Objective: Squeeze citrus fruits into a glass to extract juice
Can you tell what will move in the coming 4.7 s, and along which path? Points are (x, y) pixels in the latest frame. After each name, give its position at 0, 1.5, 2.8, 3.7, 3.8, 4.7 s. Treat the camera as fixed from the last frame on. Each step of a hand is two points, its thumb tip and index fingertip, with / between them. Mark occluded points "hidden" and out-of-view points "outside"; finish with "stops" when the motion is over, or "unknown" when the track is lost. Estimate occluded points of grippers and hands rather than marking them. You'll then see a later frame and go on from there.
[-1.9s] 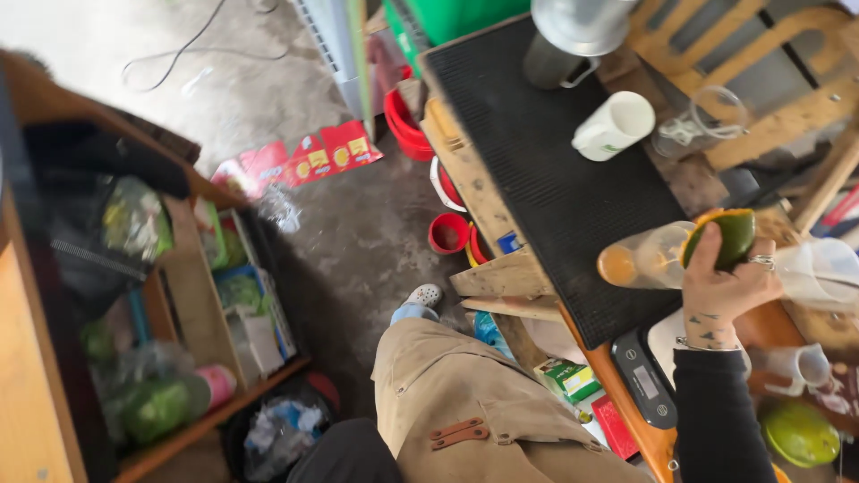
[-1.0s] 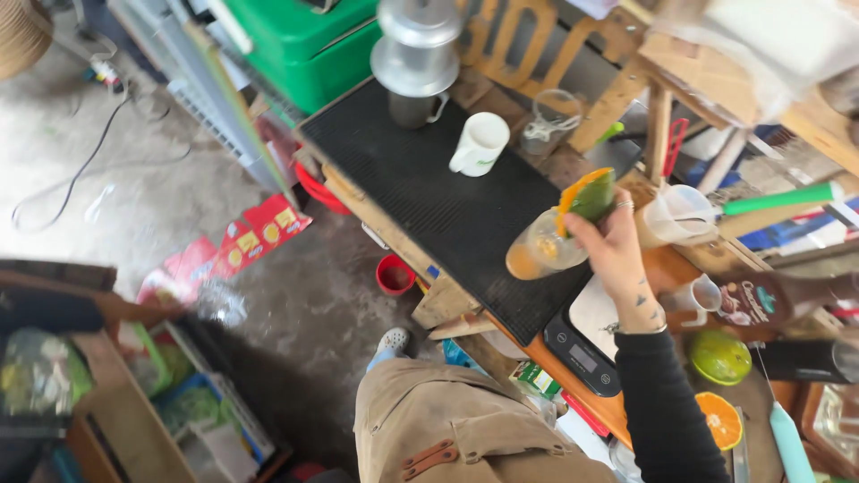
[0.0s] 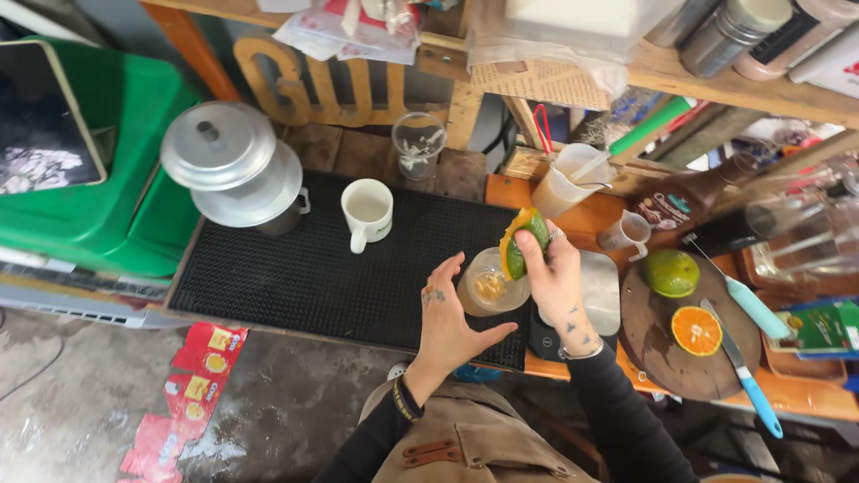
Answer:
green-skinned orange half: (522, 241) (510, 265) outside hidden hidden hidden
green-skinned orange half: (697, 330) (697, 330) (697, 330) (697, 330) (697, 330) (731, 347)
left hand: (512, 324)/(461, 257) (521, 301)/(482, 238) (541, 324)/(522, 246) unknown
right hand: (525, 225)/(526, 247) (495, 263)/(527, 274) outside outside outside (719, 348)/(758, 330)

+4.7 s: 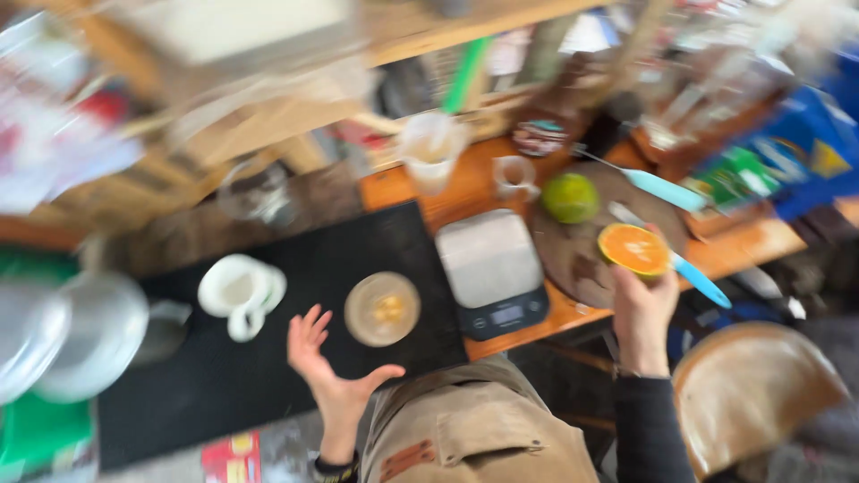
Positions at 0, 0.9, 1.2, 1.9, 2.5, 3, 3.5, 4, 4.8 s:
green-skinned orange half: (635, 251) (390, 297) (392, 297) (388, 298) (385, 281) (393, 279) (393, 299) (393, 298) (395, 268)
left hand: (400, 369)/(297, 320) (331, 407)/(233, 394) (328, 404)/(232, 394) (323, 405)/(231, 394) (316, 407)/(229, 397) (318, 403)/(232, 395) (314, 403)/(231, 398) (309, 403)/(226, 400) (307, 401)/(228, 397)
right hand: (615, 265)/(647, 228) (389, 335)/(367, 286) (385, 333)/(367, 286) (377, 327)/(371, 299) (371, 320)/(345, 283) (374, 336)/(367, 255) (360, 330)/(368, 291) (357, 326)/(380, 295) (373, 327)/(368, 261)

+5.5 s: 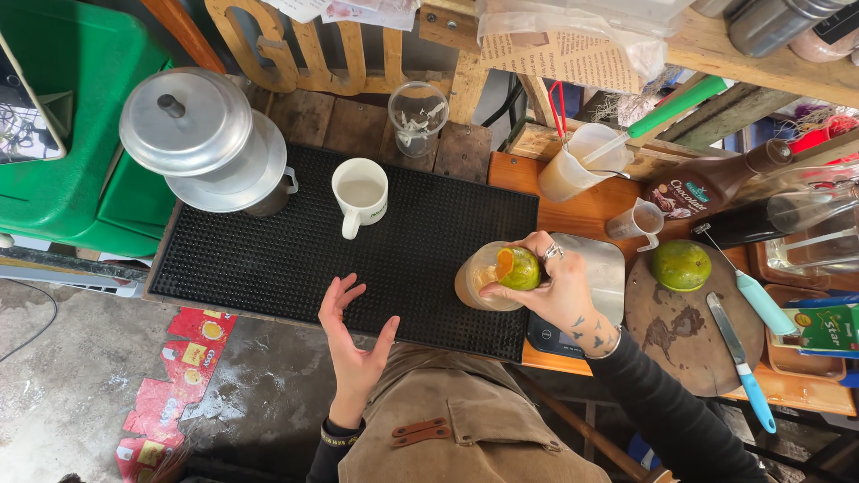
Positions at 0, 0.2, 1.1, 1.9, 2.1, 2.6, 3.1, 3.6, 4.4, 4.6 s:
green-skinned orange half: (517, 267) (516, 267) (526, 243) (522, 269) (518, 268) (525, 247) (519, 244) (523, 262) (531, 236) (526, 245)
right hand: (485, 298)/(517, 258) (483, 292)/(514, 256) (509, 264)/(513, 229) (490, 290)/(548, 269) (483, 288)/(545, 275) (506, 255)/(534, 269) (503, 279)/(519, 218) (496, 271)/(529, 256) (509, 275)/(527, 224) (499, 282)/(529, 226)

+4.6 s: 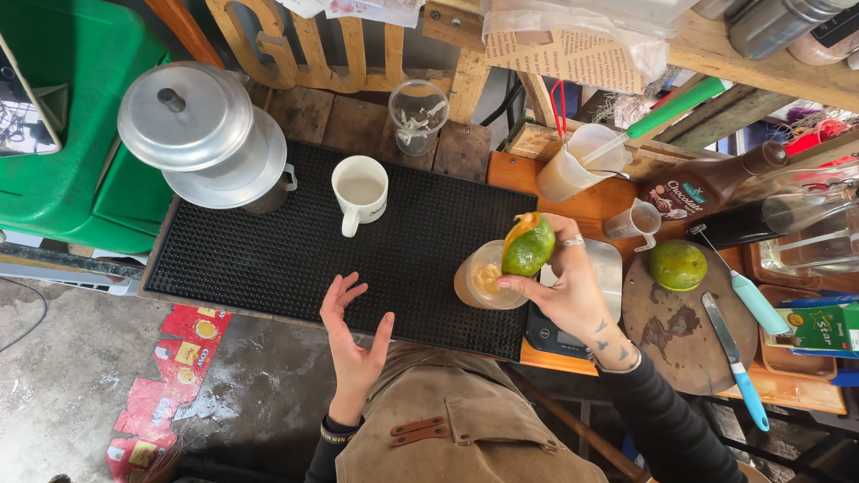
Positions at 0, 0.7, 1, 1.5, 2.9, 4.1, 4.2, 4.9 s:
left hand: (389, 315)/(342, 280) (387, 317)/(340, 282) (386, 319)/(338, 283) (388, 317)/(341, 281) (535, 274)/(517, 236) (405, 293)/(392, 268) stops
right hand: (501, 281)/(530, 225) (500, 262)/(532, 255) (513, 257)/(536, 276) (513, 270)/(520, 223) (505, 268)/(525, 250) (521, 247)/(524, 249) (538, 230)/(524, 232) (514, 260)/(536, 242)

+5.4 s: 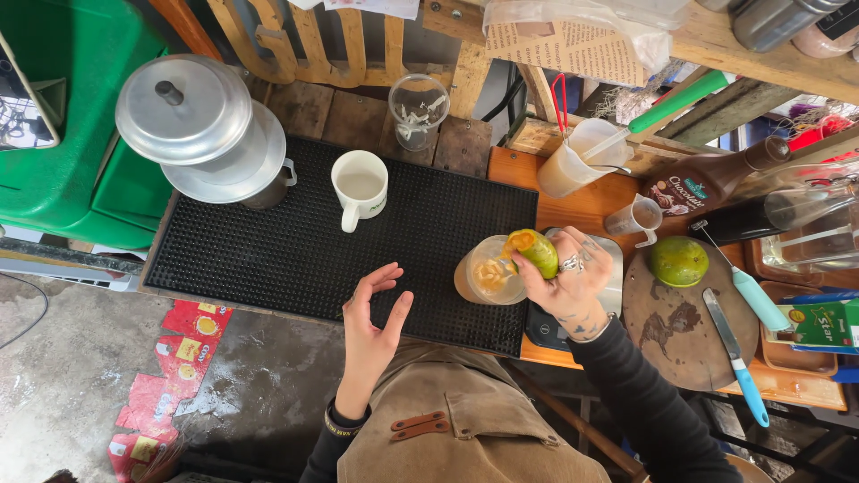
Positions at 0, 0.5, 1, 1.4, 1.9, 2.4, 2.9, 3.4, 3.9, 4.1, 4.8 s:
green-skinned orange half: (532, 251) (536, 230) (545, 232) (548, 246) (539, 245) (527, 230) (535, 248) (534, 252) (537, 246) (563, 249) (529, 230)
right hand: (516, 256)/(543, 259) (549, 219)/(532, 229) (547, 254)/(564, 209) (529, 246)/(553, 232) (537, 248)/(545, 250) (516, 270)/(525, 215) (516, 249)/(532, 235) (523, 250)/(542, 257) (530, 245)/(547, 257) (560, 243)/(560, 250) (512, 261)/(524, 215)

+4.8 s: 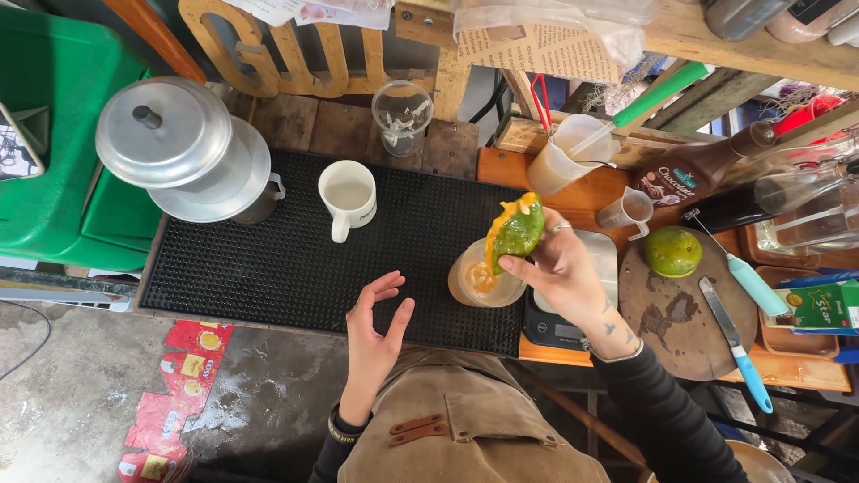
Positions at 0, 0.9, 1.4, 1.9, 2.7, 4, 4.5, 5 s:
green-skinned orange half: (515, 231) (519, 248) (521, 230) (516, 234) (501, 255) (508, 245) (512, 265) (530, 271)
left hand: (408, 299)/(397, 274) (402, 297)/(391, 274) (403, 296)/(393, 273) (428, 296)/(414, 268) (510, 298)/(452, 228) stops
right hand: (500, 263)/(510, 216) (505, 248)/(530, 261) (528, 232)/(518, 249) (506, 249)/(515, 228) (497, 265)/(524, 256) (498, 249)/(518, 246) (504, 271)/(536, 270) (532, 284)/(556, 276)

